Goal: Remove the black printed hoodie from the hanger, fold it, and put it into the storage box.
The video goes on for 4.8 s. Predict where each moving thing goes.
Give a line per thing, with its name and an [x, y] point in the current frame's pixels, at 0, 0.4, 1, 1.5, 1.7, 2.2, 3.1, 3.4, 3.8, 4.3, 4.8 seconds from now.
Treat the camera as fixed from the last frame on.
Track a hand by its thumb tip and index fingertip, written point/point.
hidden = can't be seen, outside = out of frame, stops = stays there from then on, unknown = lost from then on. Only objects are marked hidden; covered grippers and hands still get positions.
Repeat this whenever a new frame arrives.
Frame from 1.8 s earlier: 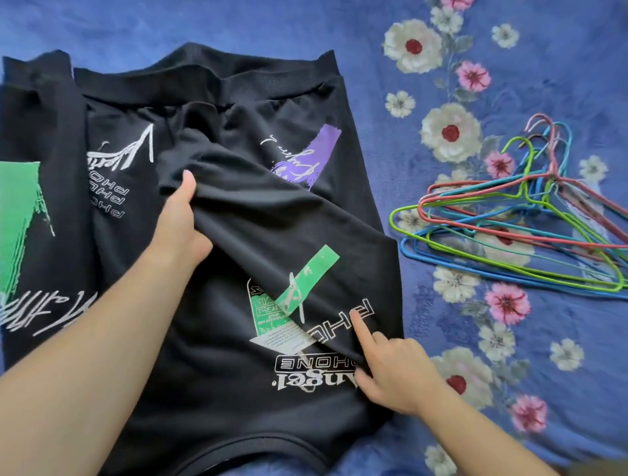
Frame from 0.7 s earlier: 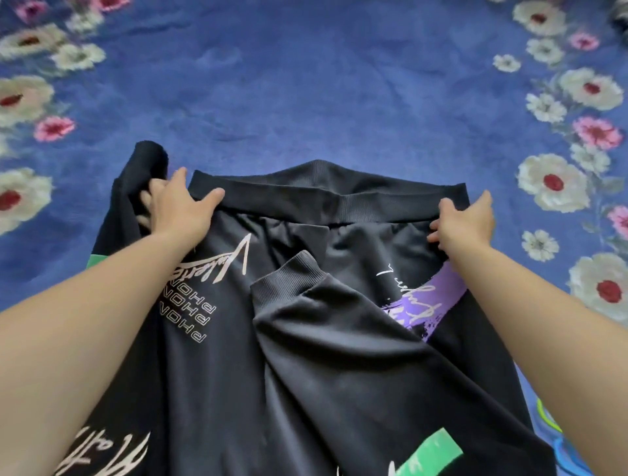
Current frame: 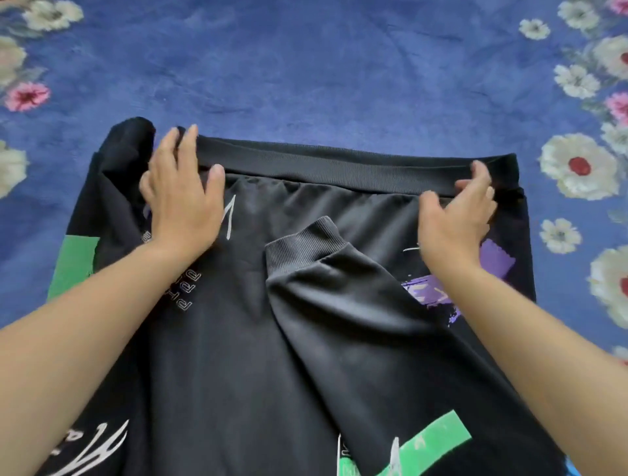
black printed sweatshirt: [304, 343] [291, 373] outside [310, 393] [296, 402] [321, 397] [323, 438] [321, 461] [319, 475] outside outside
left hand: [214, 164]/[190, 128] [205, 249]/[198, 206] outside outside/[228, 441] outside/[121, 470] outside outside outside outside outside outside
right hand: [433, 194]/[476, 164] [293, 304]/[290, 261] [261, 342]/[260, 296] [367, 288]/[361, 287] [336, 276]/[364, 271] [410, 315]/[431, 301] outside outside outside outside outside

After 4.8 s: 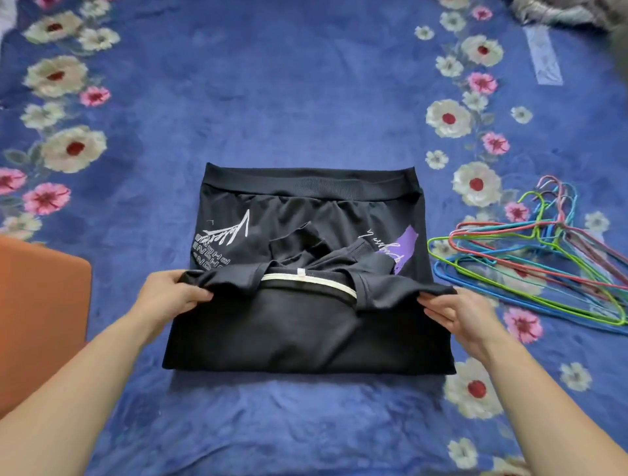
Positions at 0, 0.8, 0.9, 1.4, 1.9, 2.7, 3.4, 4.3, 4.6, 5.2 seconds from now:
black printed sweatshirt: [309, 280] [312, 250] [311, 249] [310, 239] [311, 241] [310, 252] [304, 319] [301, 319] [229, 307] [228, 314]
left hand: [204, 289]/[209, 281] [211, 181]/[201, 183] [208, 175]/[206, 179] [265, 199]/[257, 174] [259, 251]/[249, 223] [175, 297]/[169, 288] [159, 377]/[139, 370] [324, 323]/[330, 300] [196, 302]/[227, 305] [167, 324]/[163, 308]
right hand: [428, 308]/[423, 291] [383, 199]/[397, 179] [390, 191]/[391, 192] [349, 205]/[353, 181] [355, 244]/[364, 221] [432, 301]/[441, 291] [418, 348]/[427, 346] [385, 316]/[375, 300] [223, 308]/[221, 287] [240, 309]/[256, 269]

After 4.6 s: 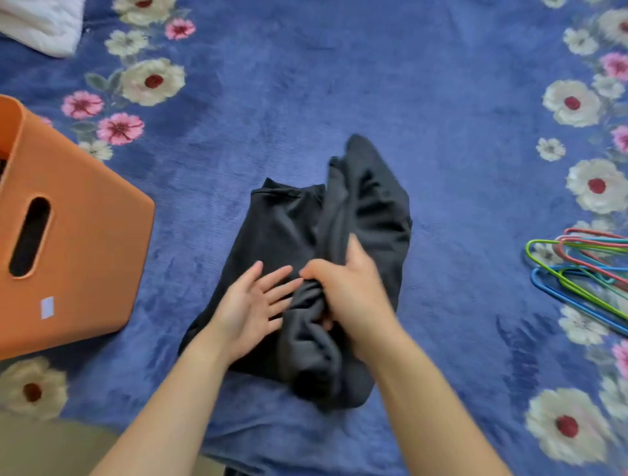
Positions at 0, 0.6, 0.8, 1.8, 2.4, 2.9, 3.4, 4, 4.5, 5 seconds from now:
black printed sweatshirt: [314, 270] [290, 282] [288, 279] [289, 298] [308, 292] [306, 280] [319, 283] [313, 283] [314, 282] [319, 285]
left hand: [260, 262]/[289, 273] [224, 280]/[221, 262] [268, 266]/[273, 232] [222, 320]/[212, 267] [216, 264]/[234, 302] [225, 248]/[230, 283] [192, 280]/[203, 305] [216, 310]/[222, 315] [287, 269]/[283, 236] [267, 265]/[266, 274]
right hand: [306, 270]/[308, 245] [309, 278]/[332, 238] [306, 271]/[324, 236] [343, 342]/[353, 294] [403, 311]/[396, 329] [373, 251]/[388, 277] [399, 263]/[401, 281] [392, 283]/[390, 322] [347, 288]/[356, 259] [353, 305]/[342, 307]

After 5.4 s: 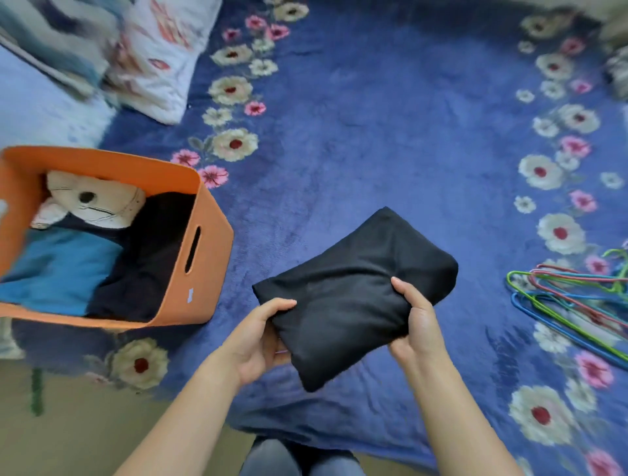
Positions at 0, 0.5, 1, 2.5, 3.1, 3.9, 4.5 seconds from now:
black printed sweatshirt: [353, 292] [190, 283] [64, 249] [130, 229] stops
left hand: [299, 307]/[310, 307] [121, 192]/[166, 216] [55, 207]/[82, 227] [114, 301]/[114, 223] [134, 272]/[147, 191] [115, 289]/[109, 235] [433, 400]/[429, 346]
right hand: [384, 281]/[376, 277] [191, 200]/[202, 202] [73, 195]/[92, 211] [137, 289]/[155, 222] [167, 258]/[180, 186] [150, 280]/[159, 228] outside/[549, 431]

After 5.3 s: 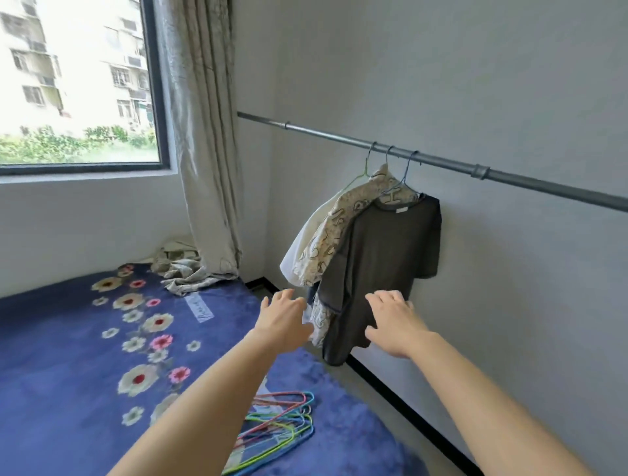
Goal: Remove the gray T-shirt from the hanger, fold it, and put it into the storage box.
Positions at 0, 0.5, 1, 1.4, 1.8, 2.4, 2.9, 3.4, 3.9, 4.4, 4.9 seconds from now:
gray T-shirt: [381, 263] [381, 263] [368, 276] [366, 269] [343, 280] [261, 328] [134, 405] outside outside outside outside
blue wire hanger: [402, 184] [402, 184] [405, 182] [411, 167] [385, 176] [233, 198] [109, 257] [80, 238] [225, 404] [241, 417] [241, 417]
left hand: [309, 324]/[303, 309] [376, 229]/[371, 219] [391, 197]/[381, 188] [398, 177]/[396, 187] [377, 191]/[378, 202] [172, 242]/[162, 244] outside outside outside outside outside
right hand: [367, 323]/[368, 296] [419, 215]/[418, 197] [435, 166]/[438, 159] [434, 164]/[439, 158] [395, 180]/[390, 182] [214, 184]/[238, 213] [42, 250]/[76, 289] [46, 238]/[25, 275] [210, 383]/[209, 392] outside/[111, 464] outside

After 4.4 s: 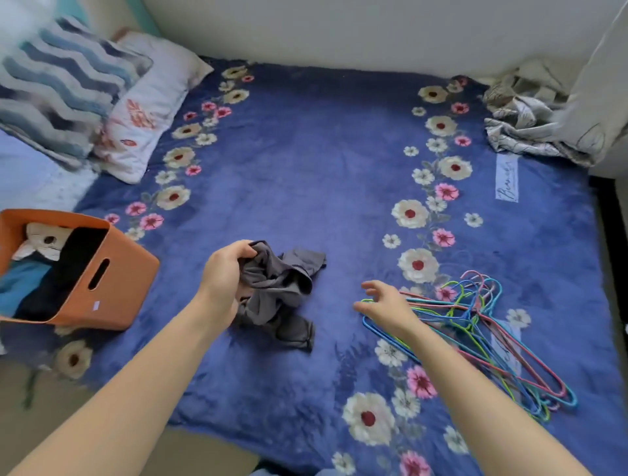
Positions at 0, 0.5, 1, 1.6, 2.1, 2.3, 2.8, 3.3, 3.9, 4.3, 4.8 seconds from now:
gray T-shirt: [277, 292] [197, 292] [163, 228] [182, 65] [239, 217] [259, 259] [272, 264] [275, 269] [289, 290] [293, 293] [288, 294]
left hand: [253, 254]/[264, 252] [103, 213]/[86, 207] outside/[47, 88] outside [139, 240]/[131, 215] [171, 311]/[172, 287] [237, 350]/[239, 352] [278, 369]/[283, 371] [253, 373]/[243, 385] [209, 363]/[211, 362] [176, 323]/[170, 327]
right hand: [355, 308]/[362, 289] [262, 239]/[267, 255] [331, 189]/[338, 197] [375, 7]/outside [323, 264]/[339, 236] [310, 341]/[324, 317] [348, 341]/[343, 351] [385, 331]/[389, 340] [323, 385]/[339, 381] [282, 407]/[278, 402] [256, 361]/[256, 362]

